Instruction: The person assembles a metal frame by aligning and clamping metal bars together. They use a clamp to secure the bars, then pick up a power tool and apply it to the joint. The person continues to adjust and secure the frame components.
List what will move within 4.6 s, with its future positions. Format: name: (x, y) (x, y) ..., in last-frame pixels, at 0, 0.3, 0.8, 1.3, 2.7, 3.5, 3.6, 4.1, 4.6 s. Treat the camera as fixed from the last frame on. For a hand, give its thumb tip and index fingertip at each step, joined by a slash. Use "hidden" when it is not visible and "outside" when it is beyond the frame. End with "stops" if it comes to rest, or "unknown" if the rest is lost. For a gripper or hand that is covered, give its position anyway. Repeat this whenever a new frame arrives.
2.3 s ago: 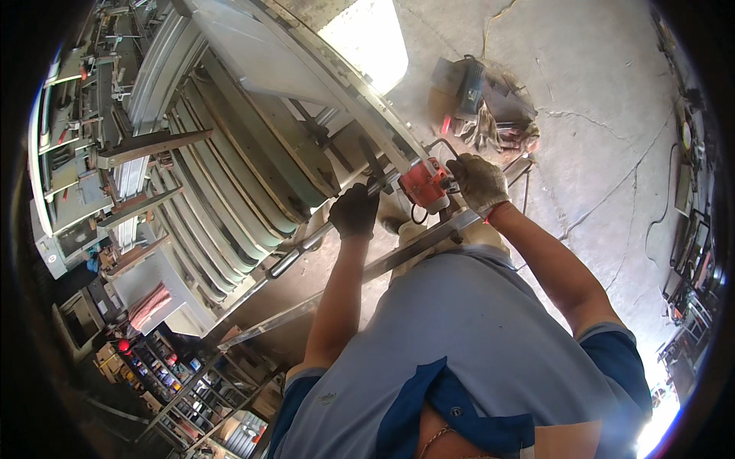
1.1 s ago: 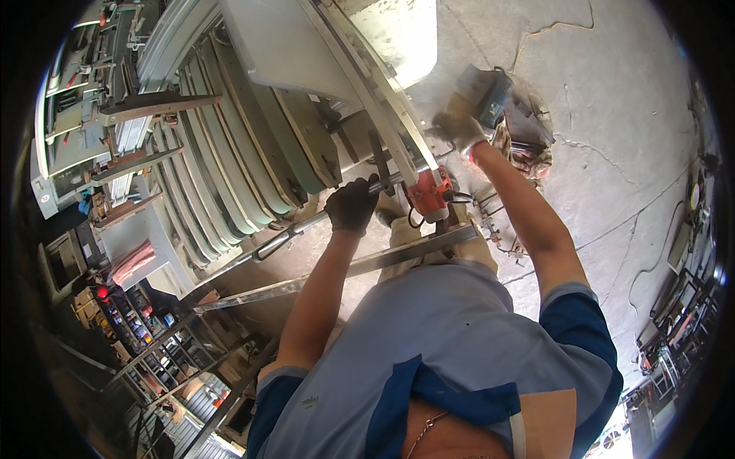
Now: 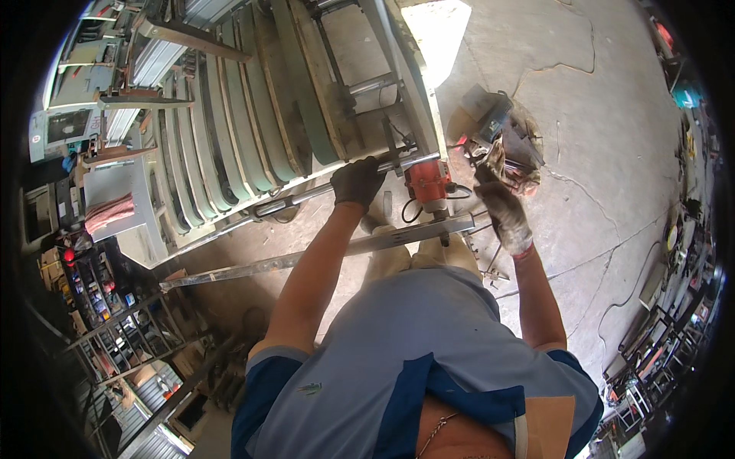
L-shaped hex key: (473, 168) (469, 169) hidden hidden hidden hidden hidden (166, 257) (165, 265)
long shiny round steel rod: (296, 199) (292, 198) (271, 207) (268, 207) (177, 276) (183, 246) (183, 248) (184, 245) (187, 243)
left hand: (382, 169)/(370, 167) (382, 169)/(368, 169) (385, 171)/(374, 169) (377, 165)/(378, 163) (183, 301)/(179, 292) (160, 254)/(161, 253) (163, 252)/(164, 250) (163, 254)/(166, 251) (158, 255)/(164, 257)
right hand: (492, 196)/(481, 186) (476, 198)/(473, 181) (473, 184)/(468, 185) (478, 154)/(471, 159) (197, 301)/(193, 296) (178, 248)/(180, 240) (180, 248)/(181, 240) (184, 245)/(182, 237) (187, 243)/(185, 236)

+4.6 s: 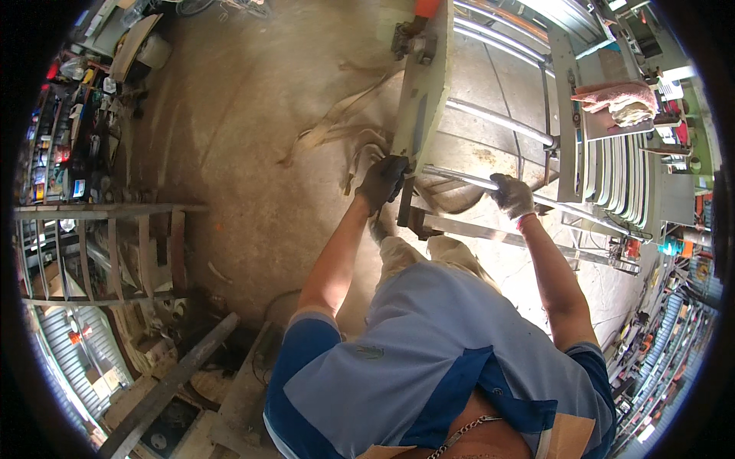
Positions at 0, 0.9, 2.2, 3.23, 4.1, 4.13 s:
L-shaped hex key: (396, 186) hidden (369, 177) (371, 147) (376, 166) (372, 163)
left hand: (402, 161)/(407, 174) (396, 169)/(401, 166) (372, 195)/(368, 223) (383, 116)/(381, 116) (378, 161)/(381, 178) (375, 161)/(381, 184)
right hand: (492, 189)/(492, 178) (487, 187)/(486, 176) (476, 185)/(478, 182) (472, 188)/(479, 186) (465, 190)/(472, 178) (466, 190)/(473, 182)

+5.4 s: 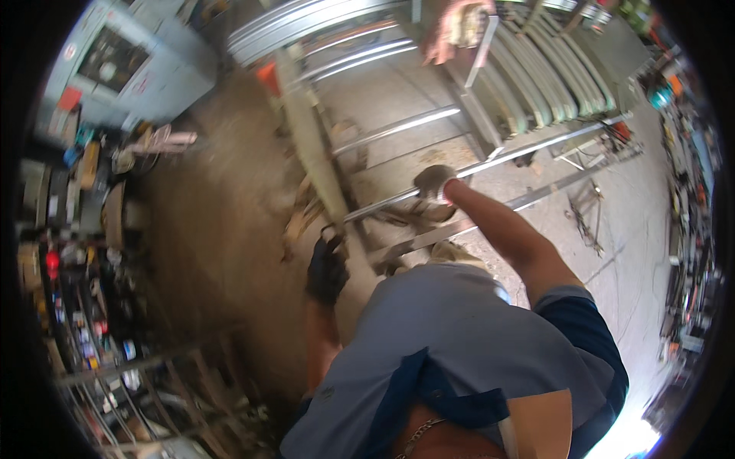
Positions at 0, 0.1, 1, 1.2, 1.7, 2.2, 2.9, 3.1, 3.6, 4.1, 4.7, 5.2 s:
L-shaped hex key: (325, 232) (325, 233) (327, 234) (324, 234) hidden hidden (604, 165) (599, 143) (578, 121) (578, 118) (568, 130) (531, 155)
bundle of pink cloth and work gloves: (459, 28) (459, 28) (459, 28) (459, 28) (459, 28) (459, 28) (459, 28) (459, 28) outside outside (320, 52) (271, 66)
long shiny round steel rod: (505, 157) (506, 158) (504, 158) (501, 159) (507, 155) (552, 141) stops
left hand: (323, 241)/(341, 239) (323, 239)/(341, 237) (333, 251)/(340, 241) (327, 252)/(334, 240) (289, 276)/(300, 269) (537, 184)/(537, 175) (441, 12)/(408, 8) (422, 4)/(392, 1) outside outside (261, 25)/(218, 17) (252, 57)/(240, 38)
right hand: (421, 194)/(423, 191) (421, 192)/(423, 189) (420, 190)/(423, 188) (418, 192)/(419, 191) (418, 206)/(412, 184) (525, 207)/(511, 195) (591, 176)/(584, 174) (589, 154)/(582, 153) (573, 137)/(568, 140) (579, 140)/(574, 141) (572, 161)/(568, 156) (541, 172)/(541, 174)

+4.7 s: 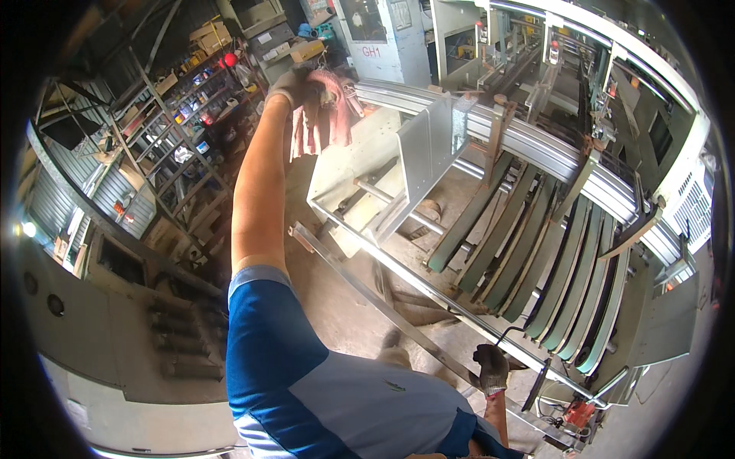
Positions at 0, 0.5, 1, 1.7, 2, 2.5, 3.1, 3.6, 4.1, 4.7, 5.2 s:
L-shaped hex key: (504, 335) (457, 320) (431, 314) (435, 321) (456, 365) outside hidden hidden hidden hidden hidden
bundle of pink cloth and work gloves: (323, 110) (345, 107) (352, 150) stops
short flat steel clamp bar: (536, 386) (536, 386) (536, 386) (536, 386) (536, 386) (536, 386) (533, 380) (532, 377) (564, 349) stops
short flat steel clamp bar: (612, 382) (612, 382) (612, 382) (612, 382) (612, 382) (612, 382) (612, 382) (612, 382) (612, 382) (581, 381) (595, 371)
left hand: (317, 86)/(314, 72) (337, 96)/(344, 84) (346, 138)/(354, 126) (339, 136)/(334, 130) (321, 152)/(314, 144) (492, 350)/(502, 343) (503, 391)/(502, 390) (507, 394)/(501, 393) (551, 371)/(542, 358) (552, 365)/(543, 359) (571, 344)/(555, 350)
right hand: (474, 358)/(478, 352) (446, 336)/(447, 340) (428, 333)/(430, 334) (433, 337)/(435, 332) (453, 378)/(461, 373) (491, 454)/(494, 448) (536, 452)/(531, 454) (565, 439)/(560, 438) (601, 441)/(602, 437) (577, 363)/(581, 362) (600, 352)/(600, 351)

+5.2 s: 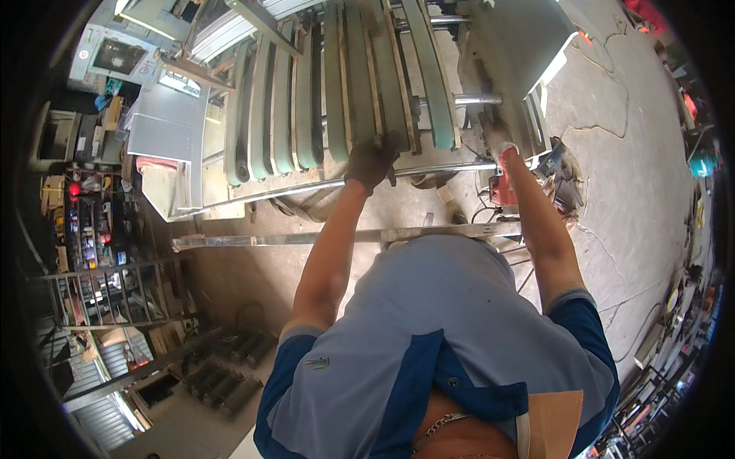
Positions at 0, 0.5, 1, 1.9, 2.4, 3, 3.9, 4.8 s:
short flat steel clamp bar: (386, 151) (387, 156) (386, 155) (388, 168) (394, 195) (404, 183) (390, 173) (390, 153)
short flat steel clamp bar: (489, 135) (502, 144) (500, 139) (505, 151) (502, 172) (508, 171) (502, 170) (507, 137)
left hand: (395, 136)/(393, 152) (401, 130)/(394, 149) (389, 148)/(394, 147) (407, 178)/(395, 171) (386, 182)/(378, 161) (408, 180)/(401, 168) (381, 182)/(370, 168) (401, 187)/(394, 171)
right hand: (480, 113)/(488, 112) (489, 122)/(498, 117) (484, 112)/(486, 125) (491, 141)/(492, 135) (499, 190)/(499, 172) (508, 170)/(508, 156) (502, 174)/(502, 158) (491, 149)/(502, 136)

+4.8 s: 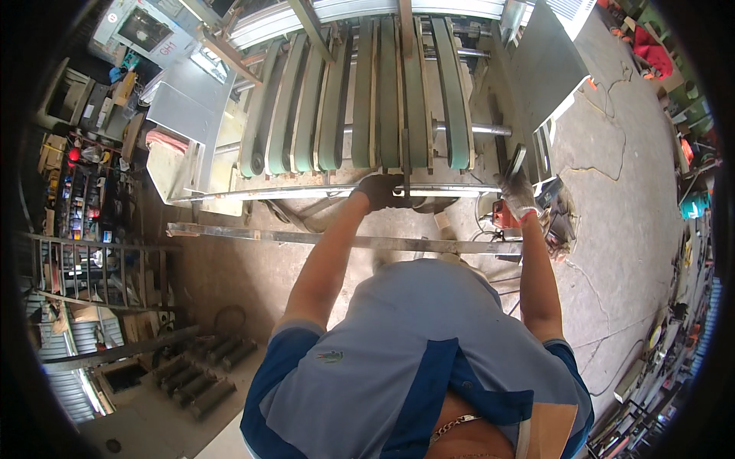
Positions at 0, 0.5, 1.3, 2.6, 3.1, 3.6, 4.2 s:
short flat steel clamp bar: (405, 168) (402, 200) (407, 212) (409, 207) (404, 210) (403, 167) (402, 169)
short flat steel clamp bar: (514, 164) (507, 208) (507, 210) (510, 206) (506, 210) (508, 177) (510, 169)
left hand: (411, 201)/(405, 186) (400, 198)/(405, 177) (407, 219)/(391, 179) (418, 198)/(418, 206) (413, 202)/(412, 191) (400, 177)/(398, 189) (407, 202)/(398, 190)
right hand: (497, 175)/(508, 164) (509, 211)/(512, 193) (501, 215)/(501, 211) (516, 201)/(505, 208) (511, 203)/(500, 204) (518, 167)/(519, 159) (544, 221)/(547, 211)

